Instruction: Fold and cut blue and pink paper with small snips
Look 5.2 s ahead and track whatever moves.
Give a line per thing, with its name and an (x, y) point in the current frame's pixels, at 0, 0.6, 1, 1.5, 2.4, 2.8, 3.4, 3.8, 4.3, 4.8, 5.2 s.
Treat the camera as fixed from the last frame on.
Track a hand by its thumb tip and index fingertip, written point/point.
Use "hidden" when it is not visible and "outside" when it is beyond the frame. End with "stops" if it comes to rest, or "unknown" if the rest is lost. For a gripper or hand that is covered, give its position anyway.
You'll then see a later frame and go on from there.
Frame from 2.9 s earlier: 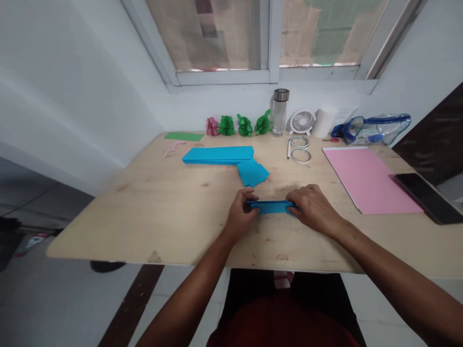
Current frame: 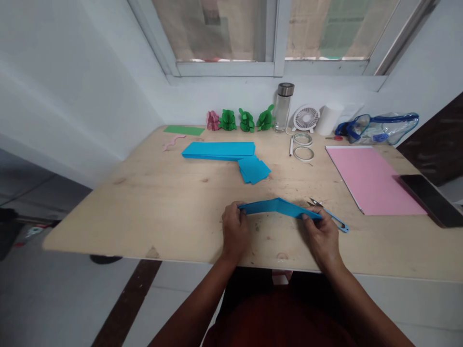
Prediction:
folded blue paper strips: (279, 205) (278, 204) (278, 206) (275, 213) (259, 213) (259, 215) stops
left hand: (243, 212)/(247, 208) (242, 215)/(246, 211) (242, 214)/(246, 214) (239, 214)/(246, 188) (254, 224)/(261, 219) (256, 223)/(260, 224) (254, 220)/(255, 222) (254, 218)/(254, 222) (253, 218)/(254, 219) (251, 219)/(252, 217) (251, 220)/(250, 218)
right hand: (304, 215)/(304, 212) (302, 217)/(302, 215) (305, 218)/(306, 220) (299, 217)/(304, 198) (268, 221)/(263, 198) (261, 234)/(256, 213) (267, 235)/(261, 216) (273, 232)/(261, 202) (274, 233)/(260, 200) (277, 232)/(264, 201) (277, 232)/(264, 203)

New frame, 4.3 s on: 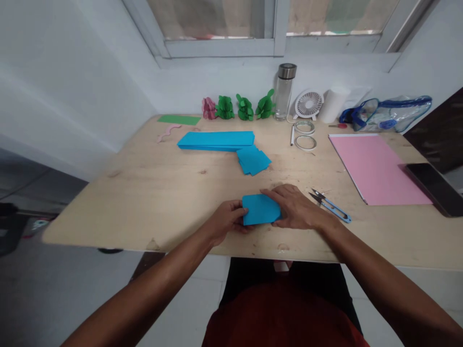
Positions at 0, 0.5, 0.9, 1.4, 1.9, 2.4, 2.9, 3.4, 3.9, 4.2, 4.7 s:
small blue-handled snips: (331, 205) (331, 205) (331, 205) (331, 205) (331, 205) (331, 205) (331, 205) (331, 205) (325, 201) (322, 199) (311, 226)
left hand: (253, 210)/(254, 211) (251, 211)/(252, 209) (251, 212)/(250, 210) (247, 213)/(245, 198) (252, 216)/(249, 199) (247, 218)/(248, 199) (267, 223)/(266, 215) (264, 220)/(263, 223) stops
right hand: (275, 224)/(260, 192) (278, 224)/(264, 193) (278, 223)/(265, 194) (276, 224)/(263, 197) (273, 225)/(263, 199) (273, 225)/(263, 202) (273, 225)/(263, 201) (272, 225)/(264, 203) (326, 205)/(324, 196) (327, 205)/(324, 201) (313, 219)/(310, 231)

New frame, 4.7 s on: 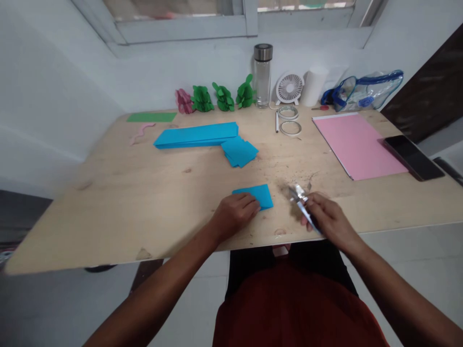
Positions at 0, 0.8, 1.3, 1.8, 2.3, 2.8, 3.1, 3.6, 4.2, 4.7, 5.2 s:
folded blue paper strips: (257, 197) (257, 196) (261, 197) (261, 198) (263, 202) (269, 217) stops
small blue-handled snips: (304, 207) (284, 224) (282, 220) (282, 223) (285, 231) (292, 251) (292, 247) (293, 243) (286, 248) (290, 241) (289, 236)
left hand: (258, 208)/(256, 213) (258, 210)/(256, 212) (258, 213)/(266, 202) (258, 215)/(268, 205) (258, 220)/(271, 206) (264, 238)/(278, 223) (271, 254)/(278, 224) stops
right hand: (305, 200)/(304, 212) (281, 218)/(283, 229) (281, 218)/(281, 225) (281, 216)/(280, 220) (282, 223)/(278, 223) (293, 243)/(286, 240) (288, 247)/(288, 247) (290, 245)/(294, 236) (283, 247)/(278, 260) (287, 242)/(280, 257) (289, 238)/(285, 258)

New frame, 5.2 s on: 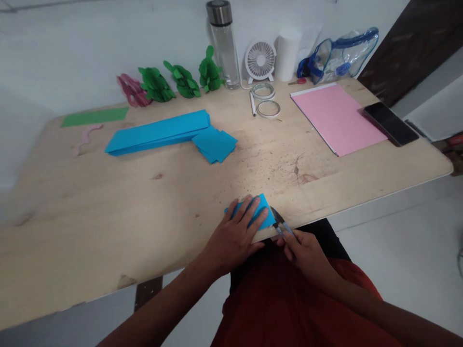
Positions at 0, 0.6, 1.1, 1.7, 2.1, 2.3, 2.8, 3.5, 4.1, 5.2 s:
small blue-handled snips: (283, 227) (297, 222) (290, 211) (294, 218) (294, 217) (294, 217) (296, 221) (295, 232) (289, 228) (288, 228)
left hand: (264, 245)/(267, 213) (265, 235)/(266, 212) (263, 226)/(264, 217) (261, 226)/(271, 218) (263, 232)/(262, 225) (265, 231)/(261, 226) (261, 229)/(258, 229) (259, 221)/(259, 226) (258, 222)/(256, 228) (253, 221)/(259, 224)
right hand: (283, 229)/(282, 248) (297, 225)/(292, 242) (290, 216)/(289, 232) (295, 220)/(294, 238) (295, 220)/(293, 236) (295, 221)/(293, 236) (297, 225)/(295, 241) (294, 236)/(295, 254) (287, 228)/(286, 246) (286, 230)/(286, 247)

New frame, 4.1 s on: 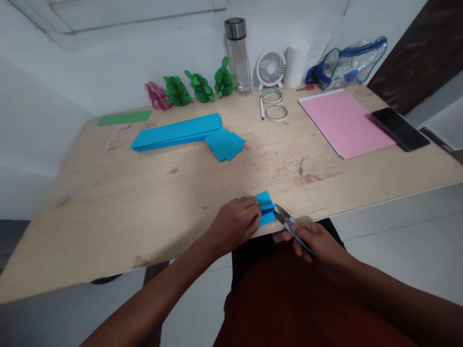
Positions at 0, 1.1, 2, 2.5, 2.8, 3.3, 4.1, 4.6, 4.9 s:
folded blue paper strips: (265, 207) (263, 209) (263, 210) (263, 207) (265, 208) (275, 220) stops
left hand: (260, 216)/(258, 222) (256, 214)/(261, 219) (252, 211)/(265, 213) (256, 221)/(269, 213) (254, 223)/(267, 218) (264, 237)/(278, 227) unknown
right hand: (288, 224)/(287, 242) (287, 226)/(286, 242) (287, 224)/(286, 242) (282, 219)/(280, 236) (282, 220)/(279, 236) (292, 234)/(289, 248) (292, 225)/(290, 243) (292, 222)/(293, 243) (291, 221)/(296, 247)

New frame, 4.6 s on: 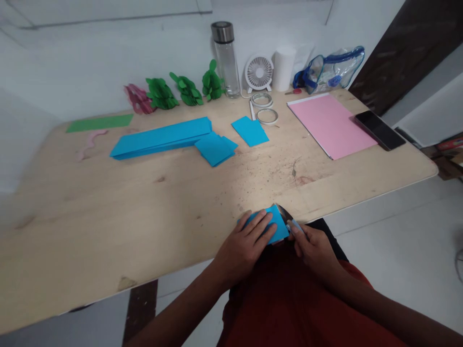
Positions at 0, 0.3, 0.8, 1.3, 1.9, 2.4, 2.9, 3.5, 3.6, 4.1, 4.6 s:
folded blue paper strips: (274, 223) (274, 223) (277, 222) (278, 221) (277, 217) (246, 155) (253, 148) (255, 149) (254, 149) (258, 155) (259, 155)
small blue-handled snips: (292, 225) (290, 223) (298, 221) (309, 207) (318, 195) (293, 149) (294, 131) stops
left hand: (264, 244)/(276, 229) (264, 245)/(276, 230) (267, 247)/(278, 233) (266, 246)/(278, 233) (265, 231)/(272, 225) (234, 169)/(237, 161) (245, 156)/(248, 149) (249, 157)/(253, 156) (251, 157)/(253, 158) (249, 159)/(250, 164) (249, 159)/(250, 165)
right hand: (290, 225)/(291, 245) (288, 223)/(295, 249) (297, 220)/(300, 241) (313, 204)/(309, 220) (314, 198)/(310, 215) (296, 160)/(294, 160) (274, 150)/(278, 132) (250, 144)/(257, 123) (251, 145)/(255, 123) (254, 146)/(256, 124) (255, 144)/(255, 126)

